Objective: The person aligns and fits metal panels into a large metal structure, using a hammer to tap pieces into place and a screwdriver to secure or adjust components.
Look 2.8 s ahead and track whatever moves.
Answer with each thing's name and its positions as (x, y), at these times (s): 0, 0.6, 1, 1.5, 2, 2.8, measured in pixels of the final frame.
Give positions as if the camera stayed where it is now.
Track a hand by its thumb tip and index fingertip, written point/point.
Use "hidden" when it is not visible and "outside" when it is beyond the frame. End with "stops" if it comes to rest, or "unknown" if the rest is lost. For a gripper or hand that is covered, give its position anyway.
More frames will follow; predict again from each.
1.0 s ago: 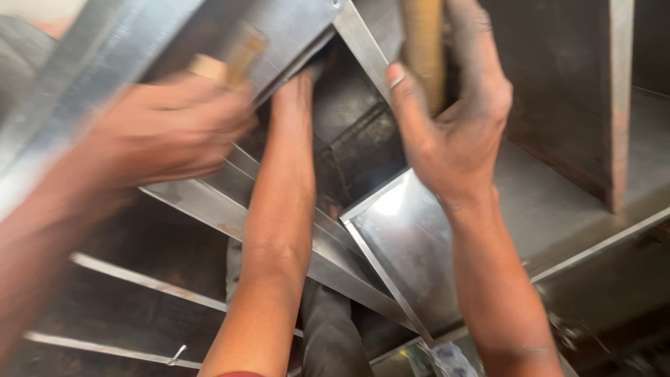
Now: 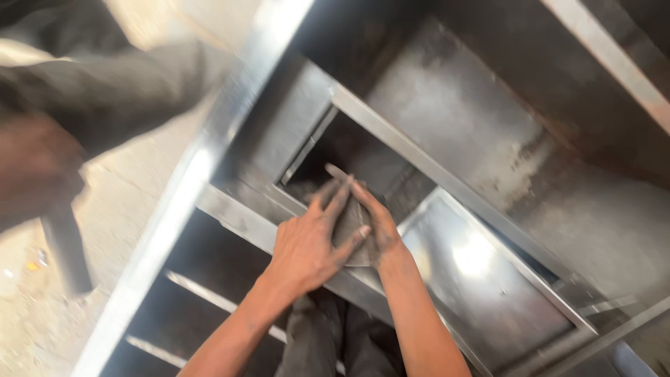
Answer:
yellow-handled screwdriver: hidden (394, 70) (325, 105) (319, 88) (305, 79) (291, 75)
small dark metal block: (354, 230) (356, 148) hidden hidden hidden hidden
left hand: (358, 230)/(341, 181) (366, 105)/(361, 70) (334, 112)/(336, 96) (333, 95)/(335, 84) (320, 93)/(316, 83) (307, 92)/(306, 82)
right hand: (358, 189)/(335, 174) (377, 149)/(364, 131) (350, 123)/(338, 105) (343, 96)/(326, 78) (333, 88)/(320, 72) (329, 97)/(310, 91)

